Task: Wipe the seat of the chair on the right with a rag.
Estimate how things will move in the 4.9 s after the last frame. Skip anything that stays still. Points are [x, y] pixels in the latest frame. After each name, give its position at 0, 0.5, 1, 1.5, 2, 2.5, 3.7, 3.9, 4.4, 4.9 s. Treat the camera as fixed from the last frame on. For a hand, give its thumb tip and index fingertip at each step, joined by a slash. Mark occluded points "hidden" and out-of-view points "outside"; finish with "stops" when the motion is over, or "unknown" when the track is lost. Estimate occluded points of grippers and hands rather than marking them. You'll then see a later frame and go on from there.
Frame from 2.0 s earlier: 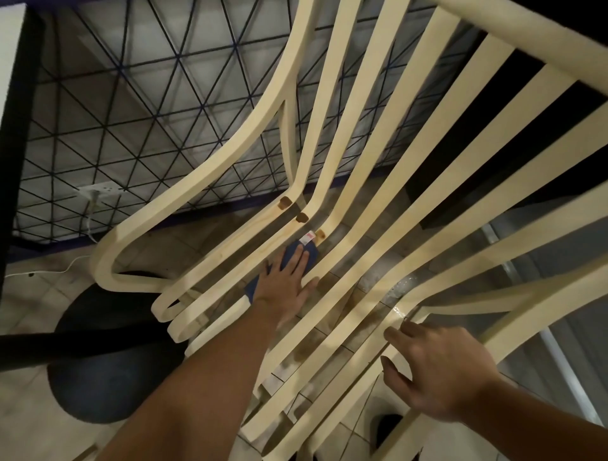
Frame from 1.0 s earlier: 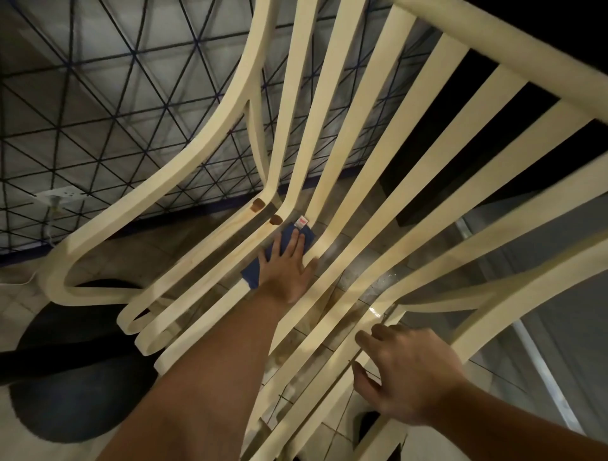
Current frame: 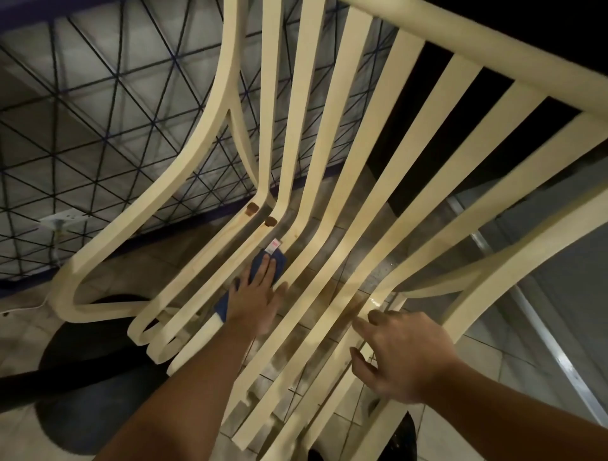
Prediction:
blue cloth rag: [252, 282] [267, 265] [247, 290] [223, 302] [238, 301] [237, 291] [251, 296] [268, 400] hidden hidden
left hand: [283, 282]/[270, 257] [283, 268]/[281, 250] [238, 324]/[236, 285] [217, 309]/[224, 300] [224, 343]/[227, 313] [246, 317]/[242, 290] [260, 327]/[255, 314] [258, 429]/[260, 408] unknown
right hand: [345, 349]/[349, 315] [346, 352]/[349, 320] [345, 353]/[346, 319] [342, 354]/[341, 316] [341, 356]/[338, 316] [345, 358]/[344, 322] [350, 354]/[361, 327] [362, 365]/[368, 328] unknown

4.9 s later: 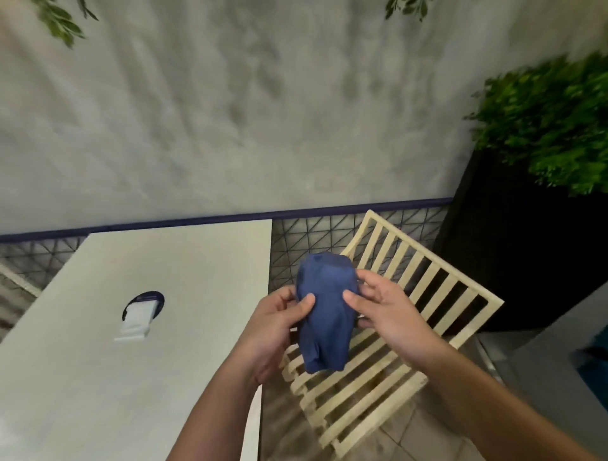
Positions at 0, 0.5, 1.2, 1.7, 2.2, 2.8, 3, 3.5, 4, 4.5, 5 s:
blue cloth rag: [326, 309] [319, 298] [307, 323] [283, 301] [258, 299] [280, 298] [287, 289] [304, 376] [302, 180] [292, 266] [288, 279]
left hand: [312, 295]/[317, 292] [307, 275]/[309, 271] [307, 287]/[320, 291] [234, 260]/[244, 253] [267, 249]/[277, 250] [245, 258]/[252, 263] [216, 210]/[252, 222] [296, 361]/[302, 356] [234, 243]/[239, 255] [229, 270]/[243, 275] [228, 283]/[218, 285]
right hand: [347, 291]/[338, 272] [344, 275]/[345, 257] [320, 300]/[311, 298] [324, 285]/[320, 279] [278, 327]/[280, 286] [303, 307]/[305, 311] [306, 280]/[298, 275] [321, 355]/[315, 340] [335, 223]/[332, 206] [345, 248]/[324, 231] [342, 252]/[325, 243]

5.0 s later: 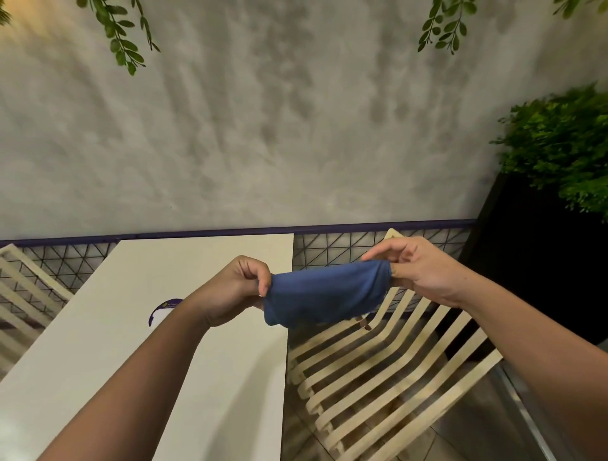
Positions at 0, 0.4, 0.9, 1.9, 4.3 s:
blue cloth rag: [328, 293] [329, 314] [322, 297] [333, 244] [377, 363]
left hand: [270, 293]/[265, 295] [271, 295]/[266, 291] [269, 274]/[266, 269] [282, 229]/[280, 218] [347, 326]/[358, 337]
right hand: [379, 269]/[362, 259] [376, 261]/[362, 269] [383, 249]/[362, 256] [389, 225]/[386, 223] [378, 340]/[369, 348]

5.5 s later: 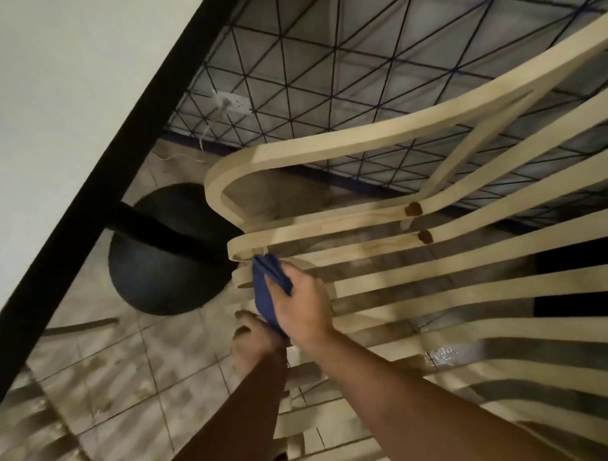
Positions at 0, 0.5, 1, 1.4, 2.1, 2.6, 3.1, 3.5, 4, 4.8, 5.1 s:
blue cloth rag: [271, 290] [326, 269] [290, 274] [375, 258] [406, 255] [425, 249] [412, 255] [365, 264] [409, 255] [304, 261] [378, 263]
left hand: [254, 317]/[237, 321] [246, 313]/[246, 318] [255, 293]/[246, 311] [251, 290]/[227, 305] [251, 292]/[236, 308] [250, 295]/[234, 308] [255, 292]/[235, 304] [257, 293]/[237, 303] [249, 301]/[240, 306] [250, 297]/[236, 309] [251, 296]/[238, 307]
right hand: [263, 278]/[265, 264] [331, 270]/[341, 252] [299, 274]/[304, 268] [381, 259]/[385, 256] [403, 254]/[409, 252] [433, 248]/[439, 249] [424, 246]/[428, 247] [363, 260]/[365, 259] [419, 246]/[423, 245] [311, 266]/[313, 256] [396, 254]/[398, 247]

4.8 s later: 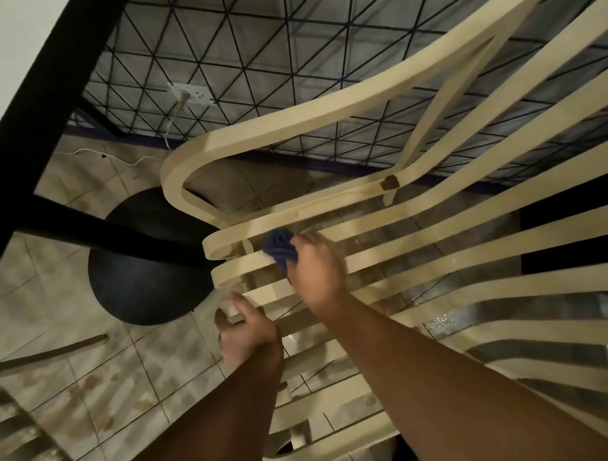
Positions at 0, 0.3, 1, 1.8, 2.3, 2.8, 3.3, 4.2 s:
blue cloth rag: [282, 250] [359, 242] [293, 250] [330, 250] [338, 251] [390, 230] [253, 270] [373, 222]
right hand: [290, 254]/[292, 243] [375, 230]/[378, 223] [304, 256]/[306, 245] [334, 244]/[337, 235] [348, 250]/[354, 239] [395, 232]/[396, 232] [261, 270]/[265, 263] [376, 227]/[377, 230]

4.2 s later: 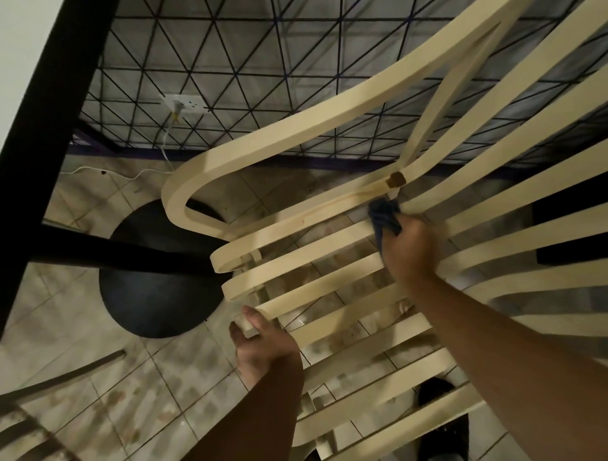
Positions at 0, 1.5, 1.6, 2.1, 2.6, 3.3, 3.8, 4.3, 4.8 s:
blue cloth rag: [383, 223] [325, 260] [318, 266] [416, 218] [330, 262] [257, 255] [282, 232] [342, 221] [257, 249]
left hand: [244, 308]/[233, 320] [243, 308]/[231, 318] [248, 309]/[231, 318] [243, 313]/[229, 325] [232, 255]/[212, 273] [208, 251]/[235, 275] [214, 255]/[229, 280] [214, 256]/[233, 276] [212, 255]/[208, 272]
right hand: [387, 228]/[388, 230] [329, 266]/[333, 260] [325, 272]/[329, 264] [426, 215]/[432, 222] [338, 263]/[340, 257] [274, 255]/[274, 241] [288, 231]/[291, 224] [343, 207]/[348, 207] [271, 256]/[273, 248]

